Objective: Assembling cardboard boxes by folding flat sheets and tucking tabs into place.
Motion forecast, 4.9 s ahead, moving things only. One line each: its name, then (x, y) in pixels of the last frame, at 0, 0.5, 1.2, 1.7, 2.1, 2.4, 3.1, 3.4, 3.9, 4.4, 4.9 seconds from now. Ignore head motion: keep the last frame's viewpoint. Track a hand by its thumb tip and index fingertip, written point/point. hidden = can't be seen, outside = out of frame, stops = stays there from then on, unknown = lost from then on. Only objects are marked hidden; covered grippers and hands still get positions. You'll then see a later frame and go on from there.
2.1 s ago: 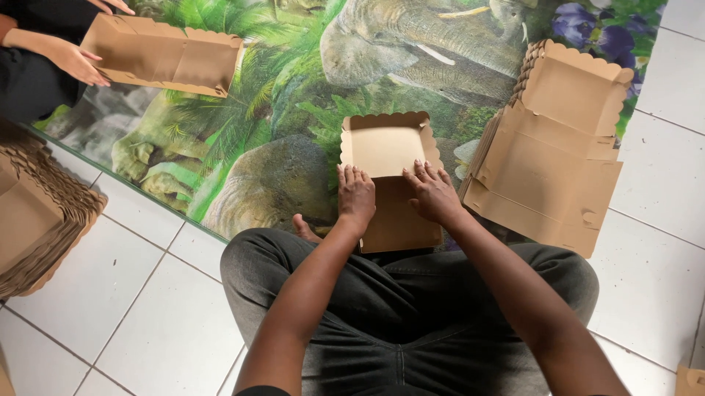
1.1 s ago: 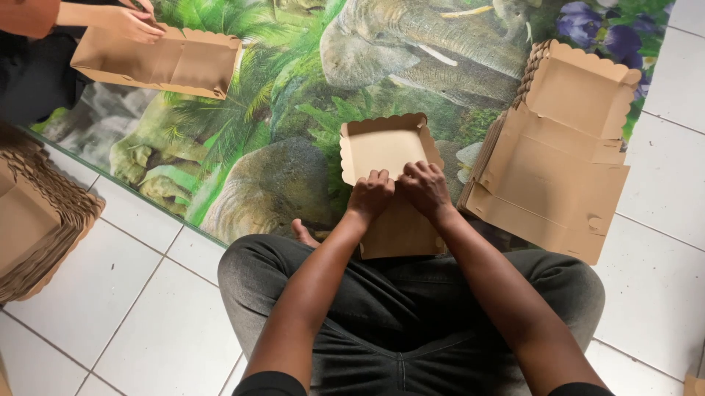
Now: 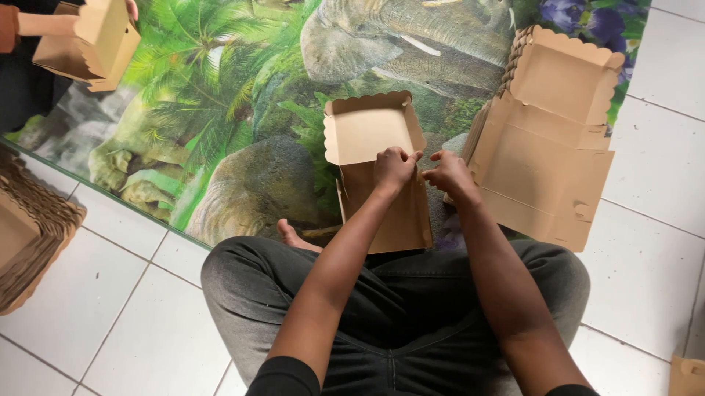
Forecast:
left hand: (418, 153)/(410, 163) (415, 180)/(416, 179) (411, 179)/(412, 174) (413, 179)/(415, 174) (418, 176)/(417, 174) (421, 177)/(417, 174) (423, 177)/(418, 174) (421, 171)/(419, 171) (422, 178)/(420, 174) (417, 183)/(420, 178) (353, 162)/(351, 157)
right hand: (423, 176)/(433, 160) (428, 177)/(434, 161) (421, 180)/(429, 164) (420, 178)/(428, 164) (420, 181)/(428, 165) (420, 180)/(431, 163) (423, 178)/(429, 165) (423, 177)/(428, 167) (415, 173)/(420, 170) (419, 179)/(422, 182) (415, 180)/(423, 183)

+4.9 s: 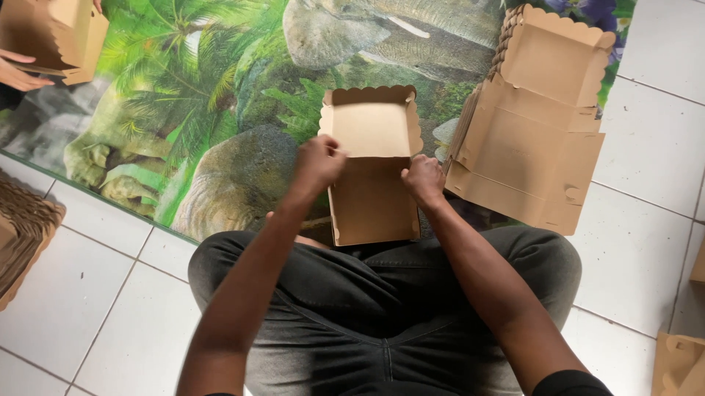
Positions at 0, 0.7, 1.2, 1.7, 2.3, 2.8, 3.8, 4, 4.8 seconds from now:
left hand: (342, 154)/(340, 149) (338, 148)/(321, 140) (330, 174)/(325, 156) (332, 184)/(325, 170) (334, 186)/(338, 172) (336, 185)/(328, 174) (337, 179)/(327, 177) (341, 178)/(325, 172) (340, 183)/(327, 182)
right hand: (406, 171)/(414, 173) (345, 167)/(348, 170) (338, 175)/(340, 170) (338, 178)/(338, 173) (339, 176)/(339, 172) (337, 177)/(338, 172) (333, 181)/(335, 174) (339, 181)/(340, 177) (350, 185)/(351, 182)

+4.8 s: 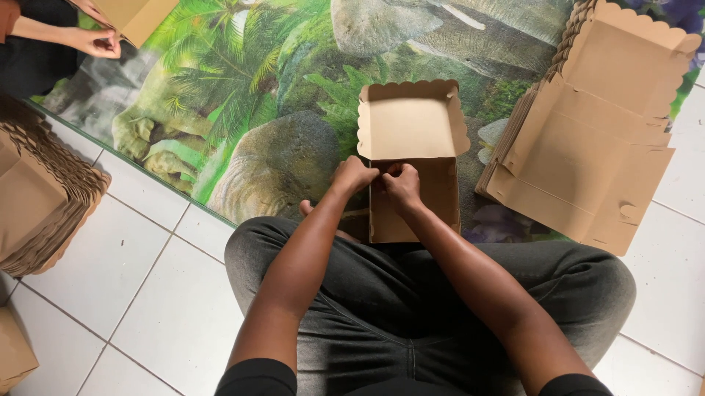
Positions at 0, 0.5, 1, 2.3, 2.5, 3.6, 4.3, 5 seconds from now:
left hand: (378, 175)/(363, 172) (392, 146)/(354, 159) (370, 131)/(347, 122) (367, 96)/(377, 91) (361, 93)/(365, 92) (382, 103)/(377, 109) (372, 99)/(376, 107) (492, 92)/(472, 83)
right hand: (385, 177)/(387, 174) (412, 157)/(416, 155) (472, 135)/(482, 133) (479, 100)/(487, 93) (488, 98)/(494, 92) (494, 94)/(496, 98) (488, 97)/(489, 103) (483, 104)/(497, 91)

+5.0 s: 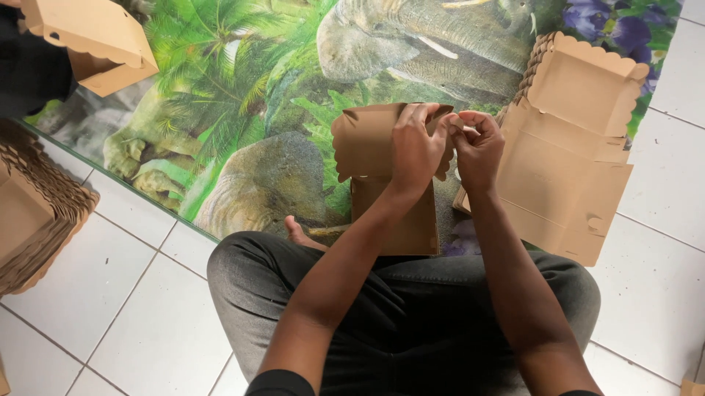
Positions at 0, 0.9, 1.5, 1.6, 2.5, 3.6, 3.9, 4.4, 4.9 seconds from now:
left hand: (455, 116)/(437, 108) (430, 127)/(420, 124) (431, 124)/(435, 122) (431, 125)/(436, 123) (431, 124)/(437, 120) (441, 131)/(443, 128) stops
right hand: (450, 126)/(461, 115) (445, 123)/(461, 109) (445, 123)/(463, 109) (446, 123)/(463, 110) (444, 125)/(461, 112) (447, 127)/(459, 118) (449, 129)/(458, 117) (443, 131)/(448, 121) (443, 131)/(447, 120)

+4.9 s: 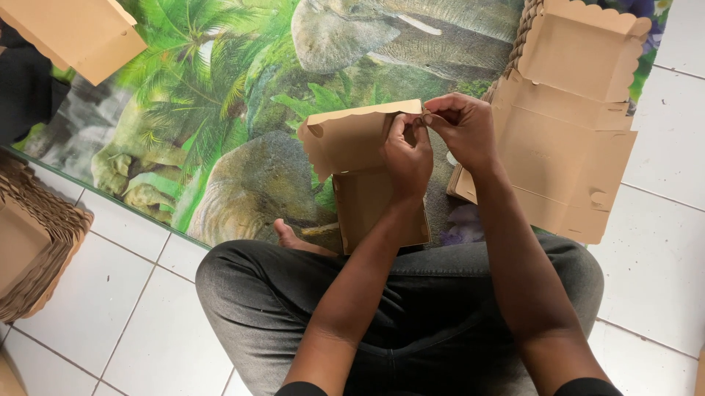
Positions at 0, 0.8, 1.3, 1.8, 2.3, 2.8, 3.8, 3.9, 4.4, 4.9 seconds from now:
left hand: (417, 122)/(421, 119) (415, 118)/(417, 122) (410, 117)/(413, 117) (410, 125)/(413, 121) (410, 172)/(412, 162) (320, 136)/(319, 130) (326, 142)/(317, 132) (326, 142)/(317, 131) (328, 143)/(314, 134) (327, 143)/(317, 138)
right hand: (422, 118)/(426, 106) (425, 115)/(426, 107) (420, 122)/(420, 116) (409, 124)/(416, 117) (429, 114)/(420, 100) (417, 110)/(435, 92) (341, 140)/(350, 142) (341, 142)/(351, 145) (338, 147)/(345, 150) (336, 146)/(337, 142)

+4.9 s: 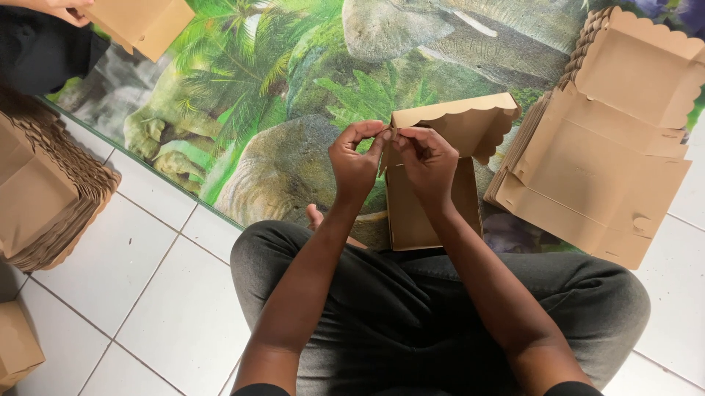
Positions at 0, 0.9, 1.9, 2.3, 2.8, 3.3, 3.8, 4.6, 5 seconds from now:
left hand: (391, 132)/(382, 126) (396, 138)/(395, 136) (403, 144)/(397, 118) (400, 143)/(397, 116) (394, 142)/(393, 133) (399, 141)/(393, 115) (397, 137)/(393, 118) (394, 133)/(387, 121) (392, 155)/(386, 154)
right hand: (401, 137)/(403, 133) (413, 143)/(428, 154) (408, 137)/(424, 157) (407, 142)/(420, 153) (408, 149)/(426, 161) (410, 146)/(424, 150) (505, 169)/(533, 154) (511, 136)/(510, 122) (469, 149)/(484, 146)

